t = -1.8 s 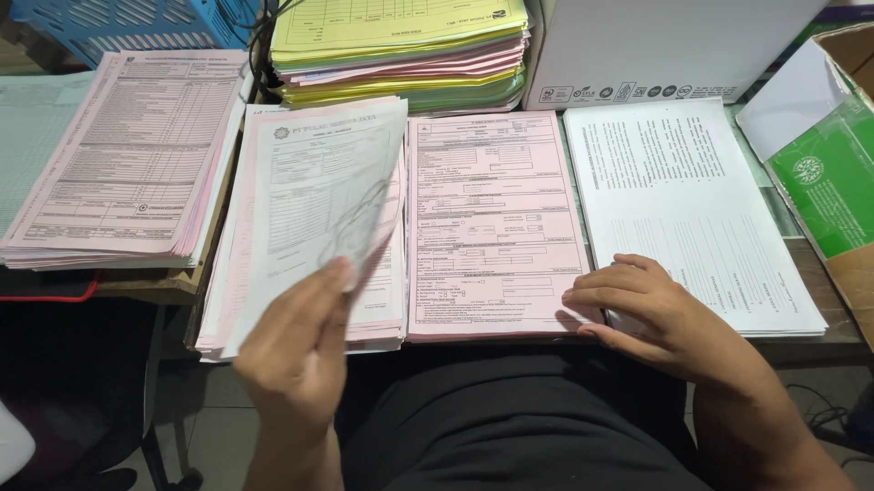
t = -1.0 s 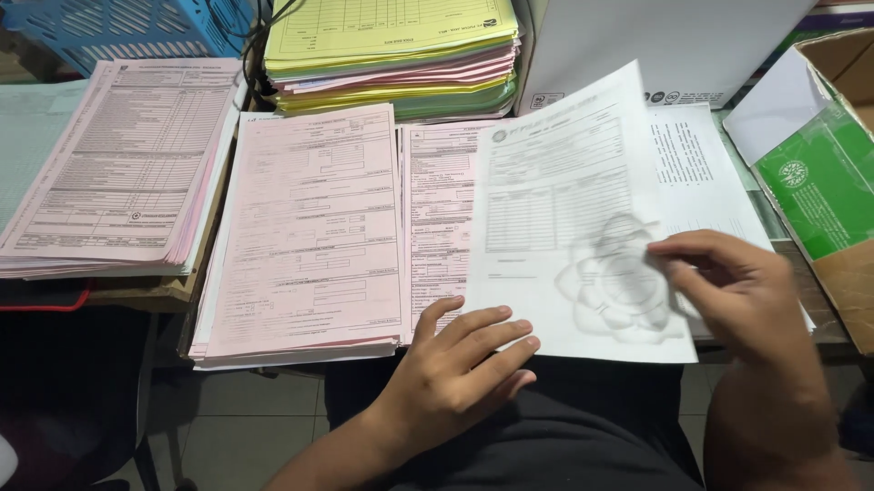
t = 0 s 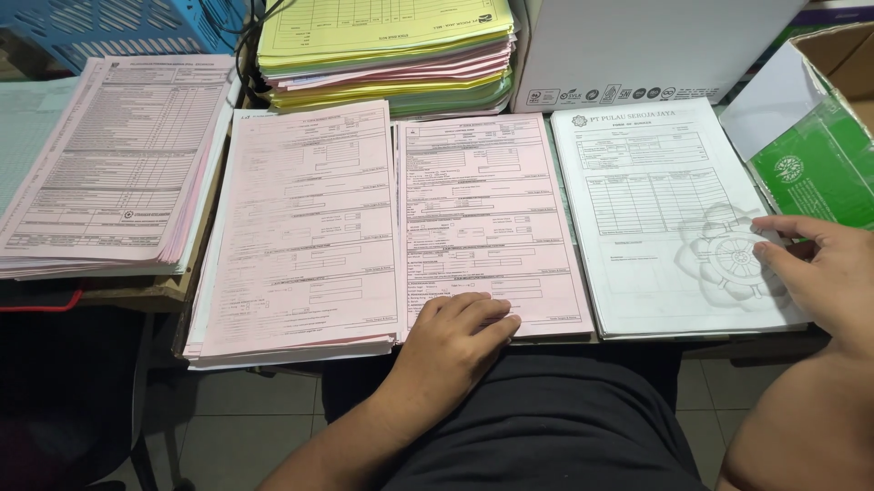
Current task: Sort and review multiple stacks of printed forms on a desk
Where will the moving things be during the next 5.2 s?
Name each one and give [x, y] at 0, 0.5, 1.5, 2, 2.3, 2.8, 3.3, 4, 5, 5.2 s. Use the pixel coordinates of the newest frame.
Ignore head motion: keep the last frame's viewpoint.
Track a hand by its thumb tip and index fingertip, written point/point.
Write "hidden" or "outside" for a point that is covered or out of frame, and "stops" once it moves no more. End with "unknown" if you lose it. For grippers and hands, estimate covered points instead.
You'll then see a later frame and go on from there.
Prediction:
faded pink form: [305, 224] [305, 224] [305, 224] [305, 224] [320, 237] [485, 250] [488, 228] stops
left hand: [504, 336]/[515, 320] [504, 335]/[515, 321] [508, 340]/[517, 321] [352, 352]/[352, 313] [335, 356]/[350, 329] [525, 352]/[532, 351] [524, 332]/[537, 323] [510, 338]/[523, 328] [329, 353]/[328, 317] [322, 363]/[322, 328]
right hand: [762, 245]/[756, 220] [743, 245]/[758, 216] [568, 318]/[559, 292] [573, 334]/[557, 297] [575, 334]/[557, 300] [579, 330]/[559, 298] [596, 314]/[579, 280] [583, 317]/[563, 307] [600, 322]/[582, 289] [652, 285]/[639, 251]

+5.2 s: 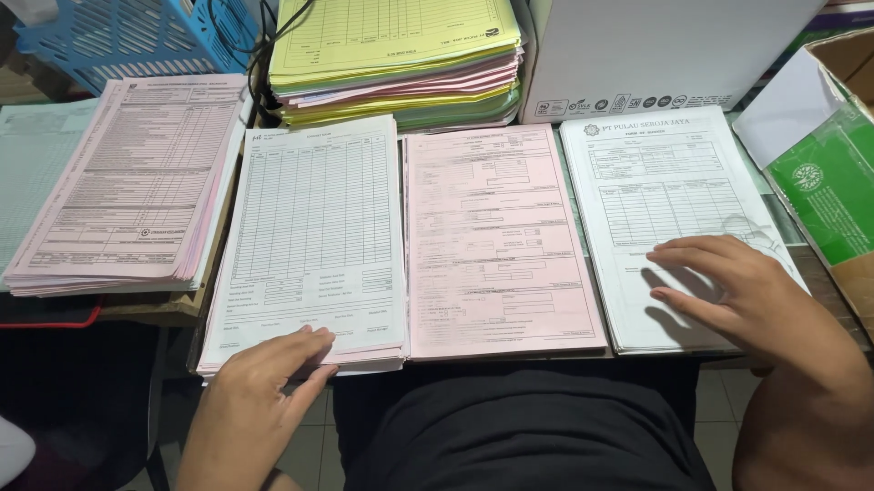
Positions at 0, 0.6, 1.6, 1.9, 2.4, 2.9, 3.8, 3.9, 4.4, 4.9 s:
white form with large blank table: [314, 233] [310, 234] [422, 217] [514, 244] [665, 215] [679, 221] stops
pink form with dark print: hidden [309, 242] [309, 242] [309, 242] [309, 242] [309, 242] [309, 242] [309, 242] [312, 236] [408, 242]
left hand: [332, 374]/[332, 339] [309, 349]/[316, 320] [469, 340]/[480, 339] [543, 363]/[535, 356] [367, 332]/[356, 299] [360, 346]/[348, 305] [344, 371]/[342, 324] [345, 372]/[343, 327] [312, 340]/[310, 306] [470, 356]/[482, 343]
right hand: [665, 295]/[650, 260] [659, 305]/[648, 272] [609, 328]/[621, 286] [589, 340]/[572, 334] [784, 270]/[771, 259] [816, 287]/[787, 261] [717, 304]/[722, 268] [703, 304]/[700, 265] [662, 301]/[648, 277] [659, 299]/[646, 279]

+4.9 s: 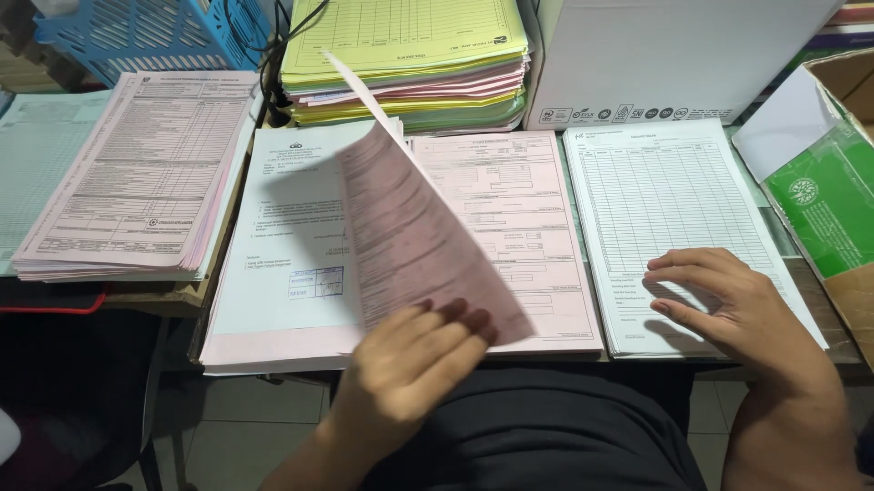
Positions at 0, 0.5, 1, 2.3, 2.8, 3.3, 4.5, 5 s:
pink form with dark print: [417, 239] [500, 243] stops
white letter with blue stamp: [289, 232] [289, 232] [289, 232] [289, 232] [289, 232] [289, 232] [322, 231] [317, 235]
left hand: [475, 351]/[486, 340] [519, 350]/[544, 334] [529, 351]/[542, 337] [340, 332]/[340, 302] [457, 334]/[434, 306] [458, 334]/[434, 308] [358, 375]/[333, 312] [353, 347]/[346, 313]
right hand: [660, 304]/[647, 285] [660, 305]/[647, 283] [657, 309]/[646, 285] [661, 273]/[684, 218] [531, 373]/[520, 294] [531, 347]/[537, 266] [664, 304]/[668, 248] [663, 304]/[668, 248]

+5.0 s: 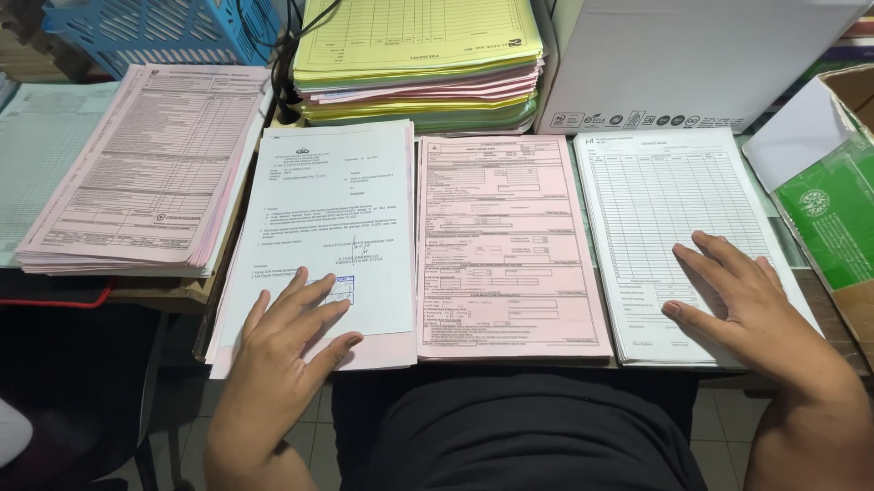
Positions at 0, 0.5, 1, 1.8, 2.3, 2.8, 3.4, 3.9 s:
white letter with blue stamp: [326, 229] [324, 228] [323, 219] [700, 219] [682, 225] stops
pink sheet with blue grid: hidden [334, 241] [334, 241] [334, 241] [334, 241] [334, 241] [327, 218] [506, 238]
left hand: [358, 343]/[351, 309] [358, 323]/[345, 281] [329, 294]/[342, 258] [417, 295]/[416, 285] [389, 303]/[383, 289] [349, 382]/[352, 325] [332, 302]/[332, 284] [542, 331]/[557, 320]
right hand: [669, 308]/[675, 252] [669, 306]/[673, 249] [680, 290]/[690, 245] [803, 305]/[806, 262] outside/[836, 217] [699, 273]/[688, 252] [681, 292]/[670, 266] [679, 293]/[670, 265]

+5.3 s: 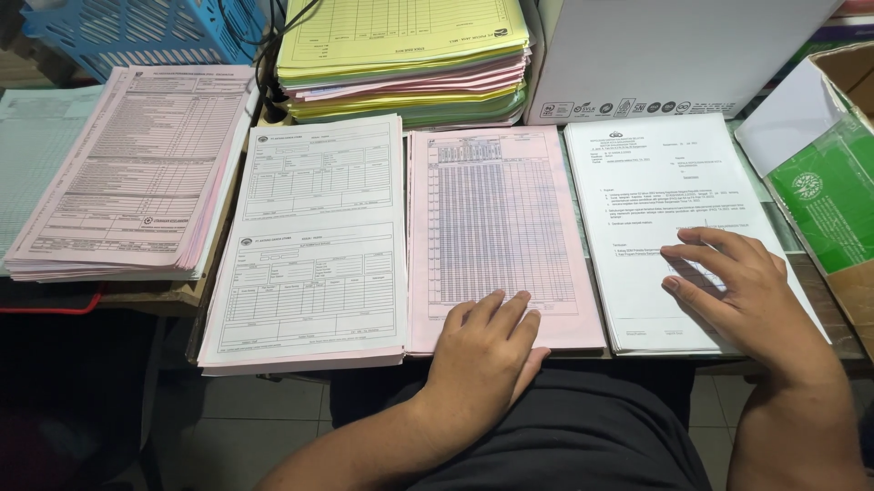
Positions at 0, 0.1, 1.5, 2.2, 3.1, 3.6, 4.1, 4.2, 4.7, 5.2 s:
white form with two tables: [313, 236] [313, 236] [316, 228] [415, 226] [531, 268] [685, 232] [686, 232] [678, 230] stops
faded pink form: hidden hidden [313, 238] [313, 238] [313, 238] [313, 238] [313, 238] [313, 238] [317, 238] [461, 234]
left hand: [544, 350]/[533, 316] [544, 351]/[531, 317] [333, 336]/[330, 332] [471, 372]/[466, 384] [563, 393]/[548, 407] [421, 352]/[411, 352] [384, 361]/[377, 328] [379, 364]/[376, 326] [355, 353]/[366, 331] [509, 359]/[529, 340]
right hand: [671, 285]/[662, 257] [671, 285]/[662, 257] [675, 294]/[664, 256] [627, 338]/[628, 271] [612, 324]/[607, 300] [785, 259]/[785, 234] [781, 255]/[796, 220] [795, 251]/[806, 217] [714, 273]/[704, 252] [687, 275]/[674, 256]

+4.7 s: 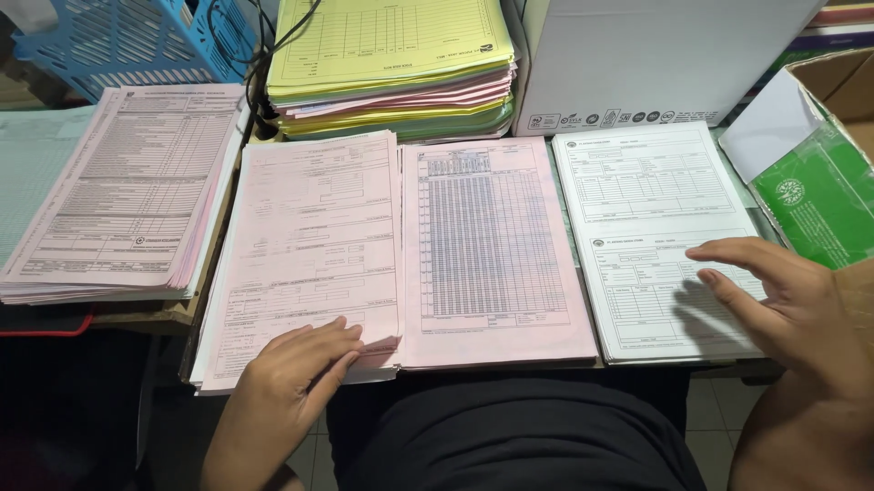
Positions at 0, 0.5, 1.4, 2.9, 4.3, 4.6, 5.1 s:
faded pink form: [311, 252] [453, 246] [492, 247] stops
white sheet with gray striped tables: hidden [302, 239] [302, 239] [302, 239] [307, 237] [364, 248] [586, 220]
left hand: [352, 366]/[363, 343] [505, 369]/[524, 348] [528, 357]/[531, 328] [353, 386]/[350, 341] [343, 330]/[343, 317] [430, 346]/[429, 327] [478, 375]/[462, 356]
right hand: [704, 277]/[695, 257] [679, 280]/[665, 261] [689, 277]/[673, 260] [670, 294]/[654, 275] [681, 296]/[666, 275] [623, 337]/[612, 280] [733, 314]/[673, 299]

